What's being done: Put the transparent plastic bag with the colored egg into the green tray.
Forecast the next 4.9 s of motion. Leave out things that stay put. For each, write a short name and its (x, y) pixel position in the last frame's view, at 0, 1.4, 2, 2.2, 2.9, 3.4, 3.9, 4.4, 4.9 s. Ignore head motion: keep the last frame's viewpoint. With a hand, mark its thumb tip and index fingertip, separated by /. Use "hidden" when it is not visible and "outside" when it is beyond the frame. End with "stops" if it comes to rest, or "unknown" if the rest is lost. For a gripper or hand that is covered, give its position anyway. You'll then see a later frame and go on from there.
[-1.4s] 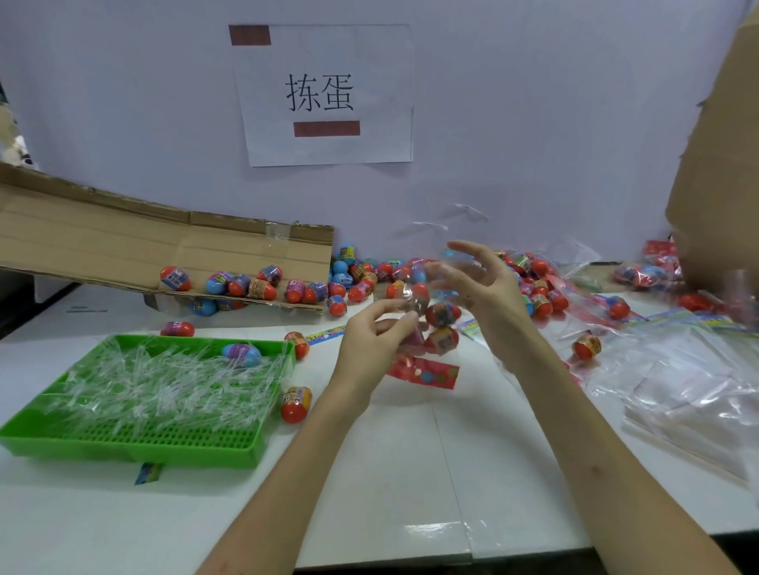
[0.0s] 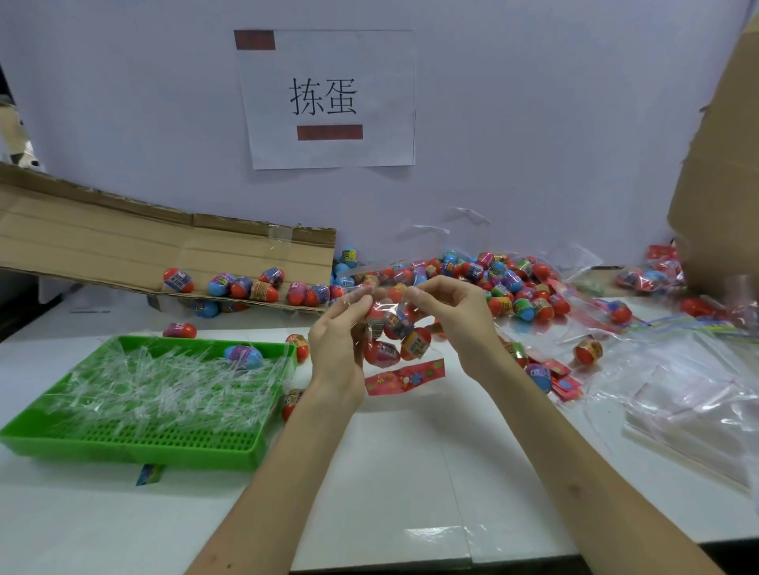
clear bag of colored eggs with red header: (400, 338) (404, 363) (407, 369) (409, 372) (393, 368) stops
left hand: (368, 297)/(374, 290) (385, 301)/(396, 283) (390, 312)/(410, 297) (395, 314)/(416, 302) (365, 311)/(374, 303) (355, 315)/(364, 306) stops
right hand: (407, 288)/(407, 294) (393, 297)/(391, 281) (402, 303)/(404, 304) (409, 301)/(410, 300) (479, 275)/(477, 274) (418, 250)/(406, 249) (460, 303)/(453, 312) (506, 194)/(484, 216) unknown

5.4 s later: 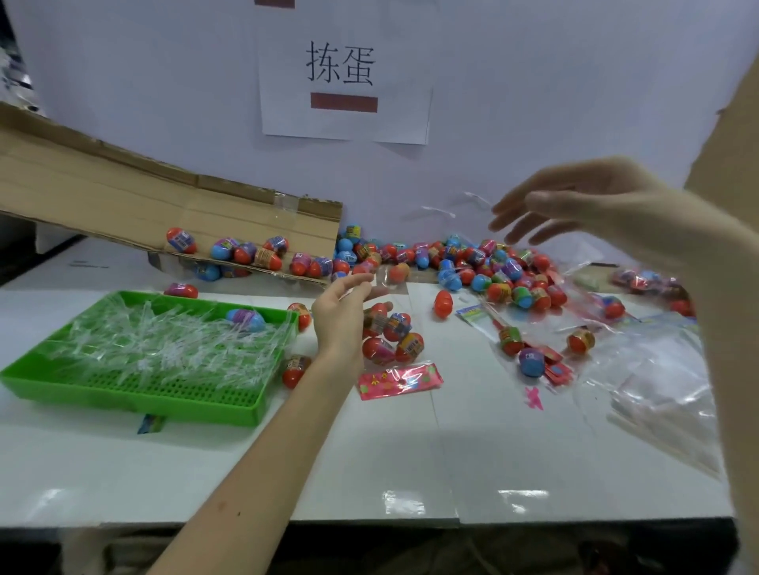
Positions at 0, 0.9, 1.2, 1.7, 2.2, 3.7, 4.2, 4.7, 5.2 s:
clear bag of colored eggs with red header: (394, 340) (424, 311) (420, 309) (423, 309) (427, 309) (456, 320) (437, 303) (445, 309) (447, 296)
left hand: (366, 282)/(373, 273) (390, 271)/(392, 265) (390, 282)/(390, 273) (394, 278)/(398, 265) (397, 274)/(404, 270) (439, 311)/(417, 294) (424, 302)/(407, 288) (434, 310)/(420, 286) (423, 286)/(437, 258)
right hand: (525, 200)/(497, 211) (443, 274)/(437, 273) (436, 275)/(429, 270) (456, 276)/(439, 260) (454, 279)/(442, 274) (483, 272)/(478, 286) (435, 285)/(423, 287) (452, 291)/(432, 291) (471, 284)/(438, 271)

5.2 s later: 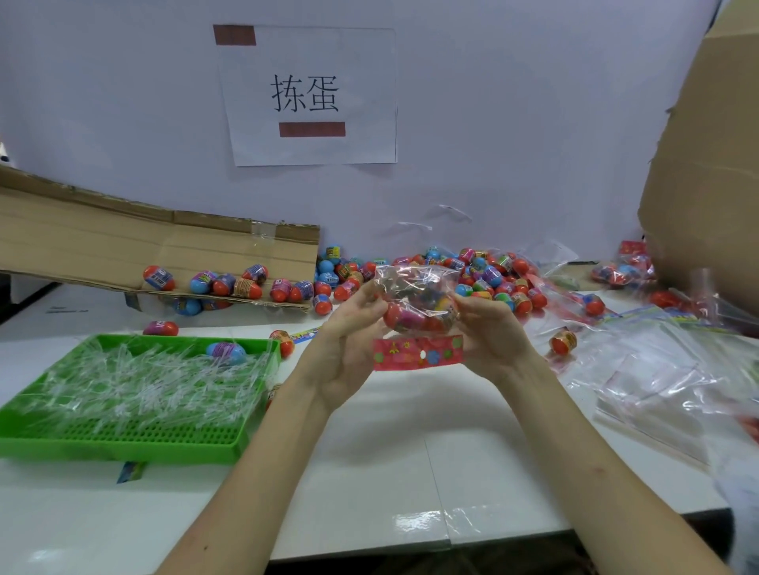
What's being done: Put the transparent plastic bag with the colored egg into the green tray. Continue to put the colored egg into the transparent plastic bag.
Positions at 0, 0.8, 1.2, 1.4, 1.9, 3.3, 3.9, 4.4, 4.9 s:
clear bag of colored eggs with red header: (417, 314) (394, 308) (403, 307) (406, 318) (390, 332) (454, 271) (621, 236) stops
left hand: (396, 306)/(409, 275) (364, 296)/(371, 285) (370, 326)/(360, 291) (384, 307)/(379, 284) (366, 303)/(369, 299) (329, 300)/(345, 298) (336, 308)/(352, 303) (337, 313)/(353, 303) (340, 314)/(356, 306)
right hand: (442, 299)/(412, 288) (419, 300)/(403, 288) (425, 279)/(418, 283) (422, 283)/(417, 289) (407, 292)/(404, 302) (473, 253)/(465, 255) (422, 311)/(417, 297) (462, 328)/(457, 311) (485, 324)/(480, 311)

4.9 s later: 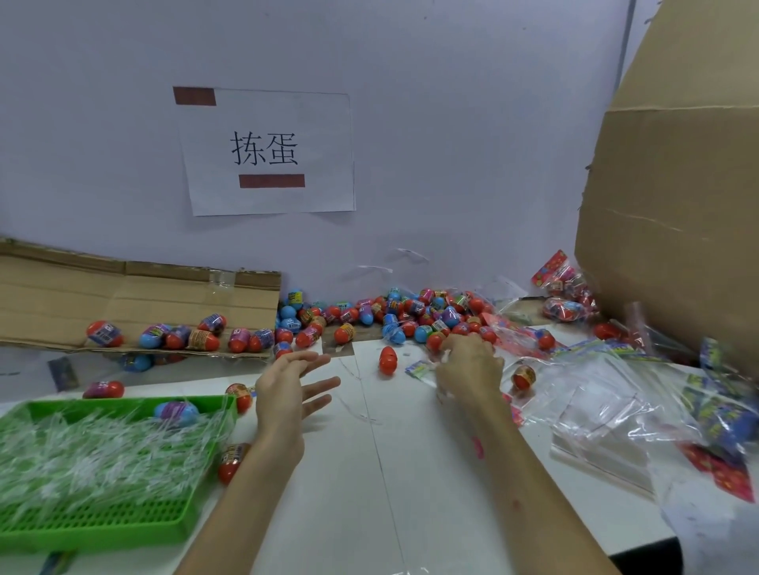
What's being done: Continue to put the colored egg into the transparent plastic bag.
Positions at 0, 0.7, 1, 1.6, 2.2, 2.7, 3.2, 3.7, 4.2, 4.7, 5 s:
clear plastic bag with red header: hidden (444, 347) (418, 344) (341, 357) (359, 327) (392, 314) (376, 352) (342, 355) (315, 328) (397, 301) (313, 339)
left hand: (300, 363)/(316, 354) (312, 363)/(329, 358) (336, 360)/(350, 362) (333, 352)/(351, 348) (325, 348)/(347, 352) (337, 353)/(337, 426) (366, 355)/(367, 374) (328, 334)/(345, 347) (332, 360)/(339, 352) (326, 333)/(327, 341) (326, 338)/(336, 338)
right hand: (446, 363)/(441, 350) (446, 325)/(444, 329) (425, 303)/(425, 299) (345, 359)/(336, 346) (386, 331)/(383, 326) (433, 307)/(426, 294) (404, 324)/(393, 318) (384, 362)/(370, 355) (362, 348)/(358, 349) (392, 318)/(402, 317) (344, 386)/(328, 372)

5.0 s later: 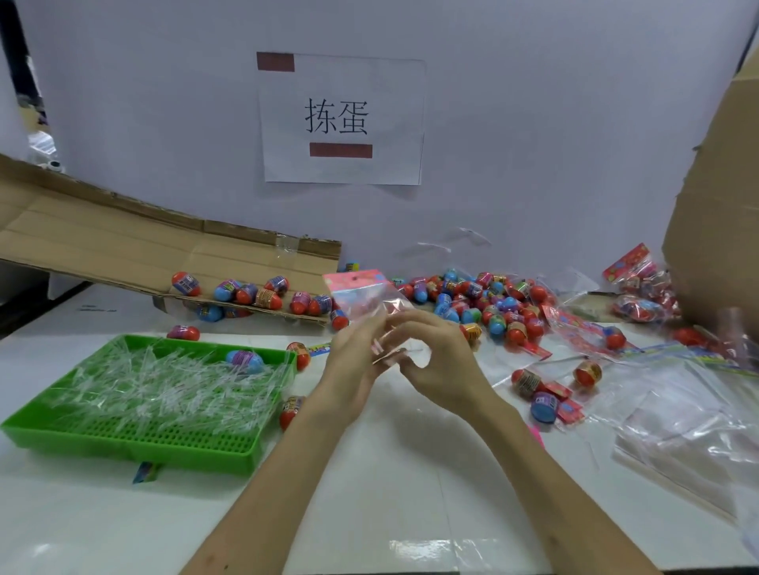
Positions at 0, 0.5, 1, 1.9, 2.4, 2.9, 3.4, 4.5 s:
clear plastic bag with red header: (372, 308) (340, 337) (331, 332) (326, 323) (345, 325) (354, 318) (362, 323) (388, 323)
handful of red toy eggs: hidden hidden (371, 290) (428, 326) (399, 339) (389, 345) (397, 335) (404, 332)
left hand: (386, 308)/(394, 310) (339, 323)/(349, 323) (332, 318)/(340, 316) (328, 310)/(337, 306) (337, 305)/(353, 302) (331, 300)/(357, 297) (335, 303)/(362, 295) (395, 312)/(413, 314)
right hand: (398, 357)/(385, 342) (399, 290)/(409, 267) (359, 301)/(366, 287) (406, 298)/(401, 299) (385, 325)/(390, 315) (373, 340)/(382, 333) (384, 323)/(392, 321) (405, 307)/(412, 313)

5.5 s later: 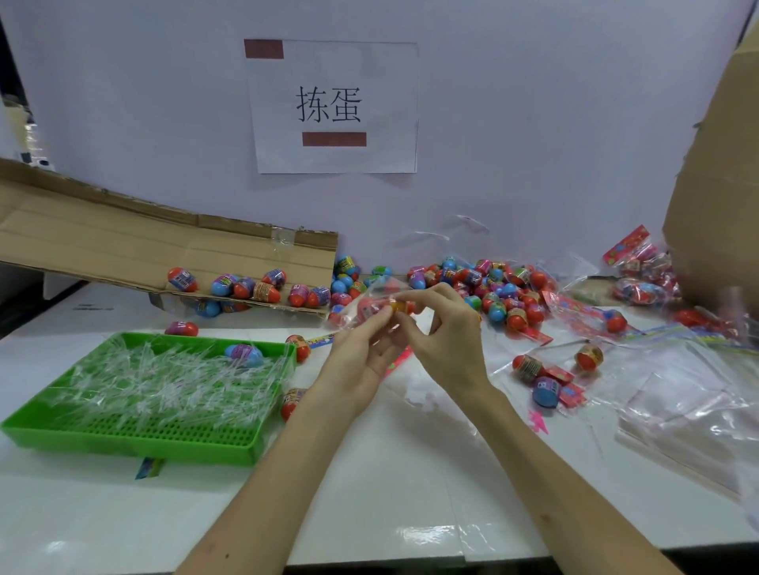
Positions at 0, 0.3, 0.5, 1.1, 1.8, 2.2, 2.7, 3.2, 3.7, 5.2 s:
clear plastic bag with red header: (374, 311) (378, 310) (381, 313) (407, 328) (340, 318) (343, 316) (341, 318) (345, 318) (347, 319) (372, 305)
handful of red toy eggs: (394, 307) (383, 302) (384, 306) (412, 333) (348, 314) (353, 313) (350, 316) (355, 316) (355, 315) (371, 307)
red toy egg with pink wrapper: (391, 339) (391, 339) (391, 339) (391, 339) (391, 339) (396, 338) (398, 339) (400, 338) (397, 343) (399, 304)
left hand: (392, 311)/(400, 306) (391, 300)/(404, 300) (374, 295)/(398, 300) (415, 312)/(436, 324) (349, 299)/(363, 301) (351, 299)/(365, 303) (352, 300)/(365, 301) (358, 301)/(367, 305) (355, 301)/(366, 304) (392, 318)/(399, 321)
right hand: (399, 312)/(399, 294) (403, 308)/(397, 289) (407, 308)/(394, 289) (423, 288)/(429, 291) (403, 329)/(398, 308) (390, 340)/(389, 325) (387, 344)/(392, 339) (390, 348)/(389, 327) (382, 350)/(376, 321) (403, 311)/(402, 293)

